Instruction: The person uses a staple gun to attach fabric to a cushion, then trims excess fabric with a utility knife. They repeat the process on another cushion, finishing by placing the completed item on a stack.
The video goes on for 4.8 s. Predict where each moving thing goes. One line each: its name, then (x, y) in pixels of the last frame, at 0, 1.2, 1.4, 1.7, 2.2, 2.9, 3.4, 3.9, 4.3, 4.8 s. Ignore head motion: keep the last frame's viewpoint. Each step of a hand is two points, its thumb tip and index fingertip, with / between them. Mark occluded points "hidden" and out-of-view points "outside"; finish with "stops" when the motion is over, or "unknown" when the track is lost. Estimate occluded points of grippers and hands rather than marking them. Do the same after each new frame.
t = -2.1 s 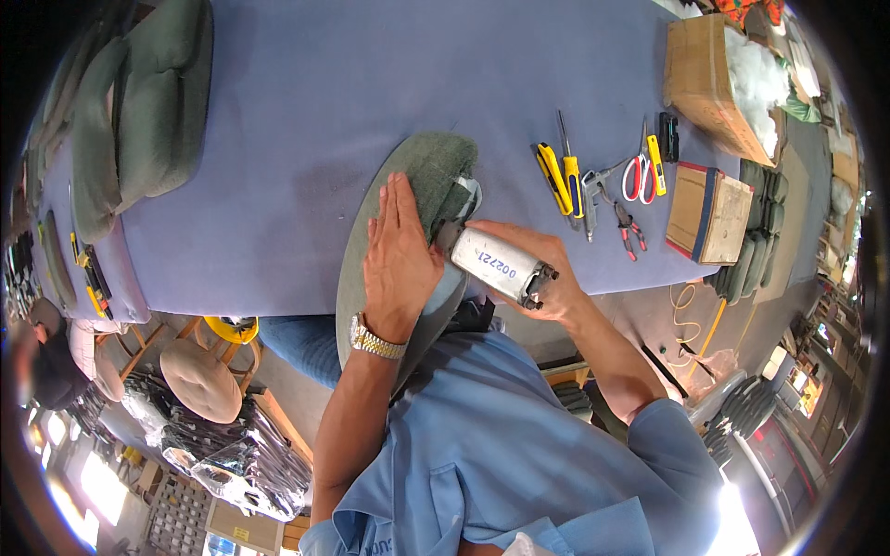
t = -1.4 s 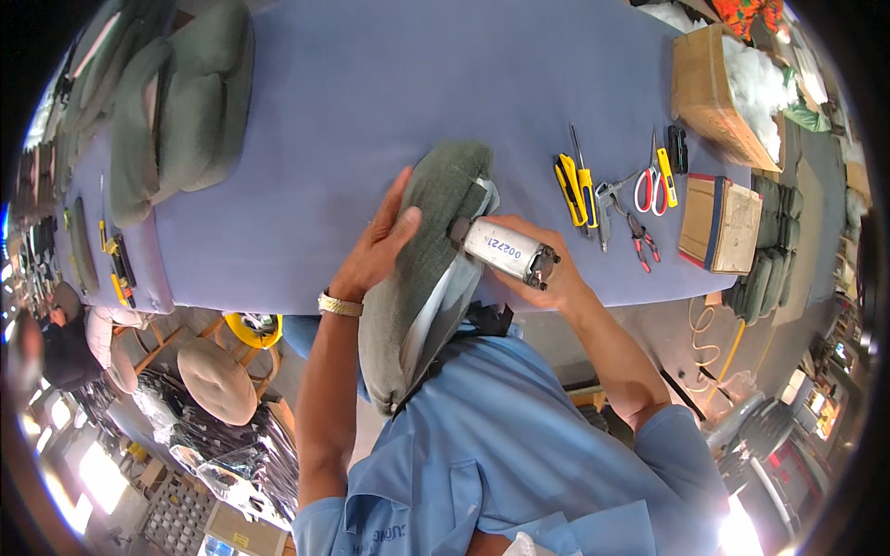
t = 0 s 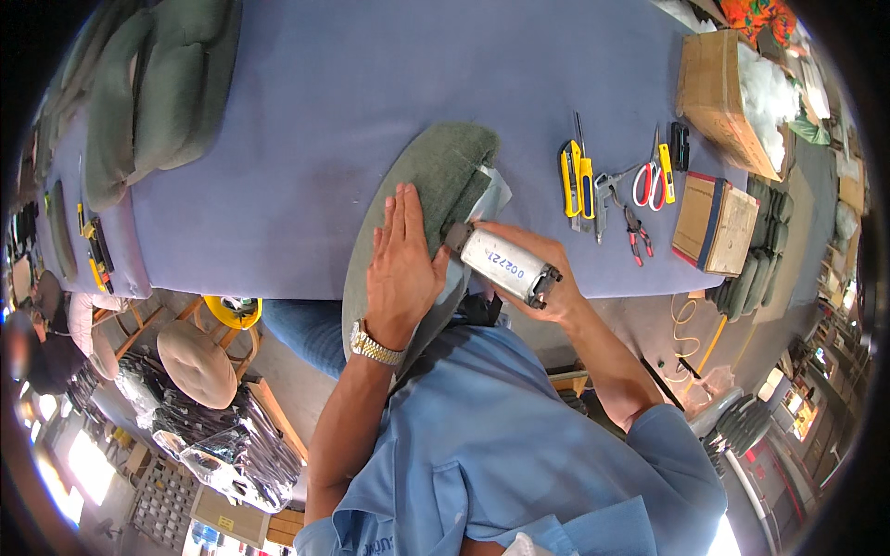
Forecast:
green fabric cushion: (420, 229) (416, 234) (412, 249) (413, 244) (418, 236) (410, 229) (416, 231) (421, 228) (413, 242) (418, 254)
silver pneumatic staple gun: (502, 264) (494, 271) (491, 261) (484, 261) (489, 274) (491, 285) (485, 293) (482, 305) (471, 288) (488, 258)
left hand: (437, 250)/(406, 186) (450, 252)/(414, 181) (412, 231)/(401, 177) (411, 241)/(398, 193) (430, 265)/(393, 209) (431, 270)/(397, 209) (418, 273)/(399, 211) (427, 271)/(398, 210) (420, 268)/(396, 197) (394, 243)/(390, 202)
right hand: (488, 288)/(481, 225) (481, 292)/(469, 240) (480, 286)/(471, 235) (473, 283)/(468, 234) (479, 295)/(471, 241) (480, 314)/(473, 248) (473, 311)/(463, 258) (472, 333)/(461, 264) (463, 310)/(447, 261) (472, 283)/(467, 247)

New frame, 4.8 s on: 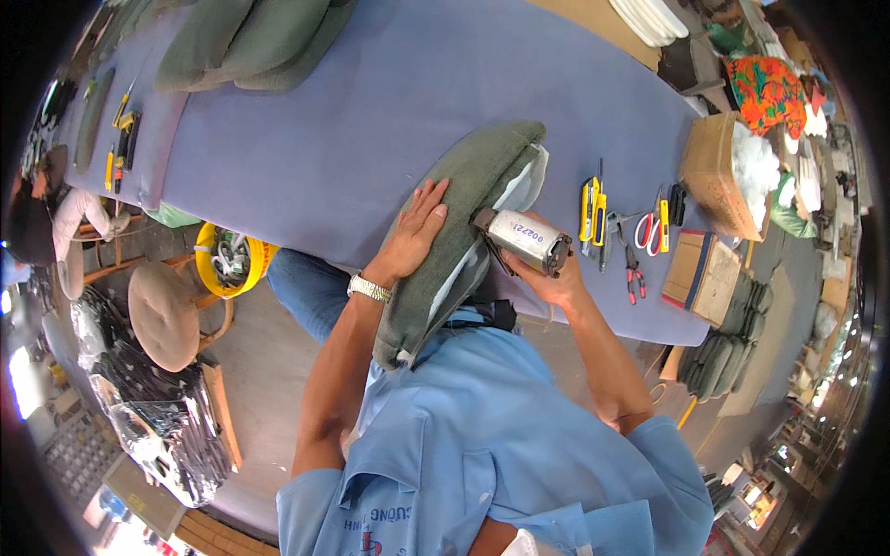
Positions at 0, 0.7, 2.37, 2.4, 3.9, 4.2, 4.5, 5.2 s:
green fabric cushion: (456, 229) (458, 211) (459, 211) (459, 211) (455, 210) (452, 211) (454, 211) (459, 208)
silver pneumatic staple gun: (523, 238) (517, 258) (507, 283) (507, 283) (504, 284) (495, 283) (499, 293) (495, 299)
left hand: (443, 209)/(442, 182) (457, 248)/(434, 192) (447, 261)/(434, 195) (447, 261)/(434, 195) (445, 272)/(422, 212) stops
right hand: (504, 258)/(507, 225) (503, 279)/(501, 226) (497, 301)/(488, 245) (495, 299)/(486, 245) (494, 303)/(484, 246) (482, 304)/(477, 244) (487, 314)/(481, 253) (483, 316)/(479, 262)

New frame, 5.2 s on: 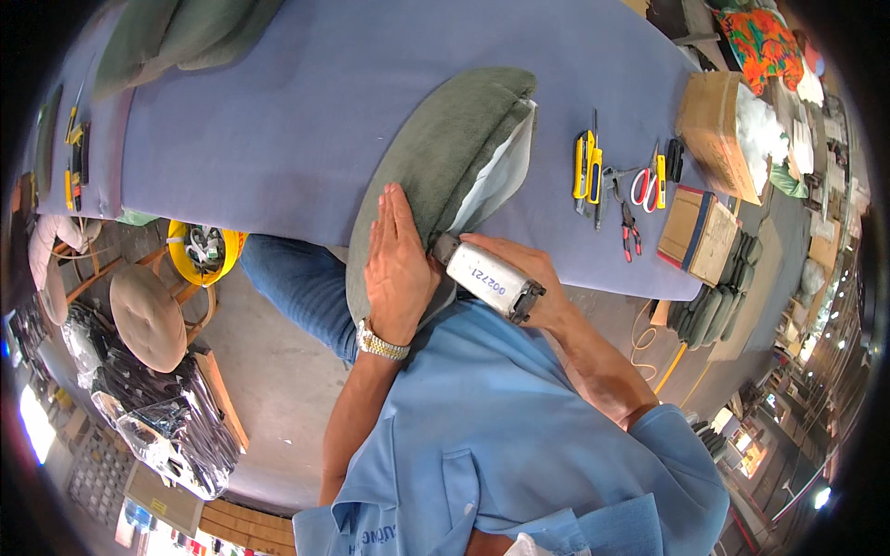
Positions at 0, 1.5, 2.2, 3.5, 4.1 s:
green fabric cushion: (439, 174) (419, 192) (423, 179) (417, 181) (416, 183)
silver pneumatic staple gun: (488, 278) (485, 238) (480, 266) (474, 286) (473, 289)
left hand: (422, 248)/(391, 186) (399, 222)/(386, 182) (422, 256)/(376, 207) (416, 268)/(377, 206) (424, 263)/(383, 195)
right hand: (476, 298)/(467, 237) (473, 258)/(456, 219) (468, 282)/(455, 227) (464, 306)/(449, 243) (462, 305)/(444, 251)

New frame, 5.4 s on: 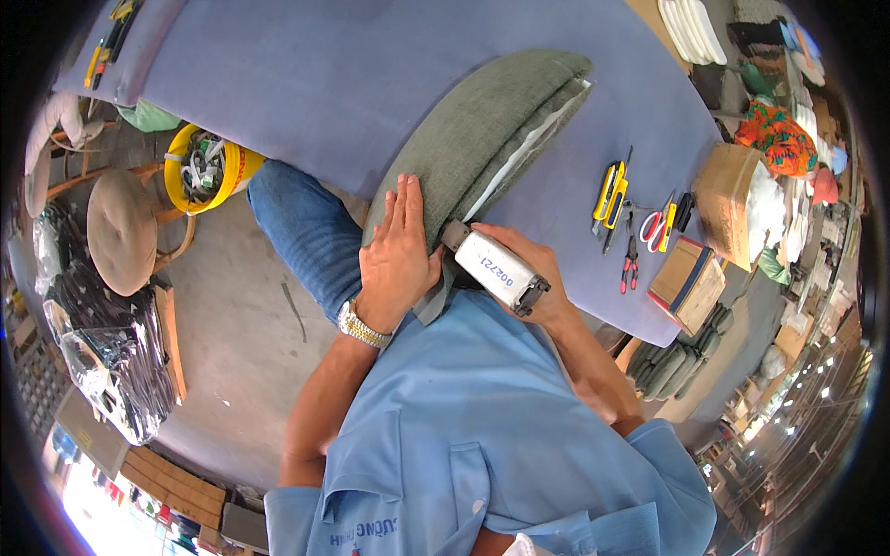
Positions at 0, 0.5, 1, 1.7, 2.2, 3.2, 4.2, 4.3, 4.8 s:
green fabric cushion: (467, 153) (467, 153) (467, 154) (444, 150) (448, 143) (452, 133) (448, 140) stops
silver pneumatic staple gun: (495, 268) (491, 276) (486, 287) (460, 264) (502, 241) (488, 276) (475, 283) (476, 277) (466, 274)
left hand: (433, 249)/(408, 177) (430, 255)/(409, 181) (426, 250)/(406, 179) (421, 286)/(366, 221) (397, 198)/(391, 166) (428, 259)/(380, 201) (418, 265)/(381, 198) (420, 261)/(383, 193) (416, 268)/(370, 211)
right hand: (479, 282)/(476, 225) (476, 297)/(471, 236) (474, 303)/(469, 245) (458, 288)/(441, 229) (487, 259)/(479, 213) (479, 296)/(463, 230) (465, 303)/(450, 241) (467, 301)/(449, 239) (463, 302)/(442, 231)

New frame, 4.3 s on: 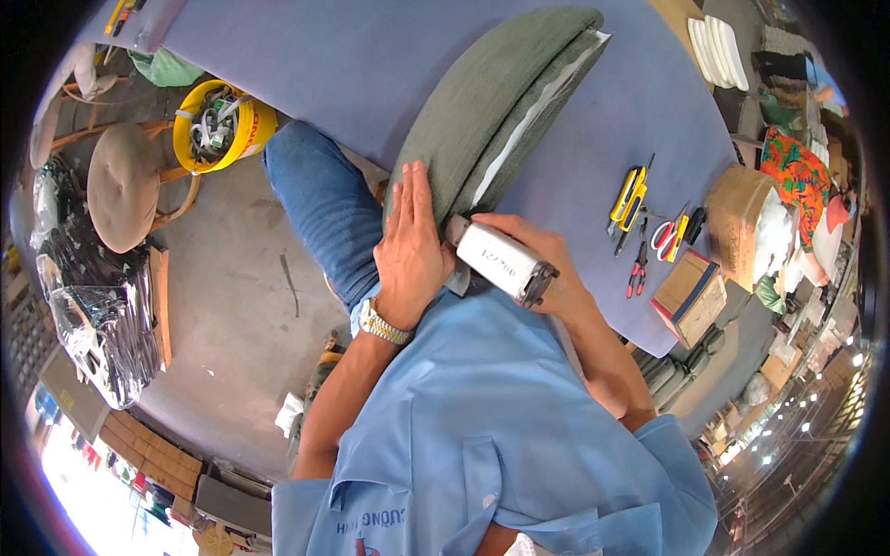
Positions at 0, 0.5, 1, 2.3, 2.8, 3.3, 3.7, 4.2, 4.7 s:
silver pneumatic staple gun: (501, 260) (492, 256) (489, 272) (473, 270) (473, 268) (475, 268) (468, 272) (473, 273) (528, 255)
left hand: (439, 240)/(413, 163) (436, 246)/(396, 181) (421, 251)/(402, 189) (417, 251)/(410, 207) (416, 250)/(379, 198) (422, 258)/(391, 195) (419, 256)/(383, 193) (422, 255)/(389, 194) (419, 257)/(395, 191)
right hand: (488, 284)/(478, 218) (485, 284)/(473, 209) (479, 292)/(467, 223) (462, 288)/(450, 223) (465, 289)/(451, 222) (465, 287)/(449, 225) (456, 291)/(443, 226) (461, 291)/(448, 229) (484, 275)/(500, 195)

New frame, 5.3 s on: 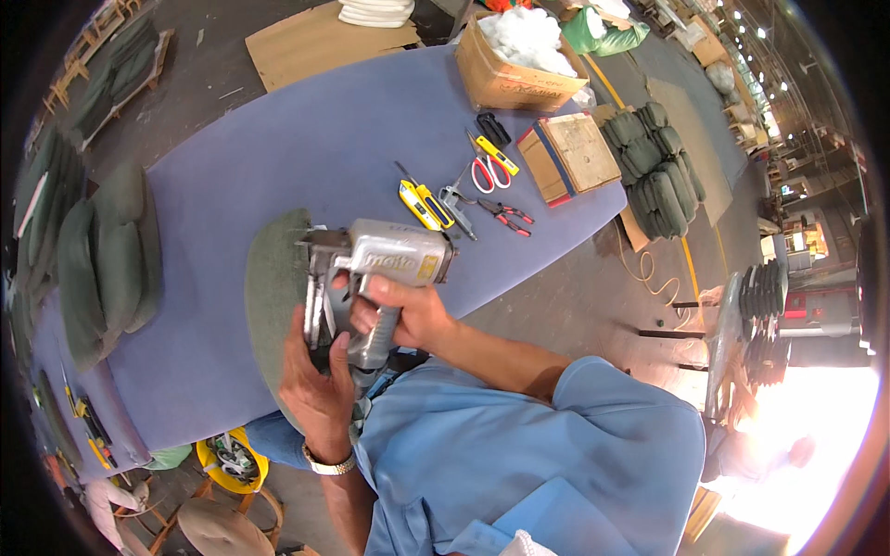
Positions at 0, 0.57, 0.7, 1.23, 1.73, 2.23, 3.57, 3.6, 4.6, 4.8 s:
silver pneumatic staple gun: (373, 271) (376, 309) (377, 312) (365, 311) (361, 309) (364, 312) (373, 307) (373, 308) (382, 314) (383, 312)
small cardboard box with red and blue edges: (569, 157) (569, 157) (569, 157) (568, 157) (570, 158) (569, 160) (571, 162) (571, 160) (548, 156) (548, 156)
left hand: (336, 342)/(298, 313) (350, 377)/(328, 379) (347, 375)/(324, 374) (338, 376)/(315, 366) (332, 373)/(312, 368) (332, 376)/(315, 372) (349, 372)/(330, 360) (349, 371)/(332, 359) (373, 380)/(347, 353) (373, 379)/(347, 353)
right hand: (377, 283)/(345, 255) (480, 233)/(473, 236) (568, 192)/(563, 188) (581, 180)/(577, 183) (592, 179)/(583, 177) (566, 169)/(562, 164) (577, 157)/(580, 146) (576, 154)/(579, 144) (408, 249)/(403, 241) (409, 251)/(405, 245)

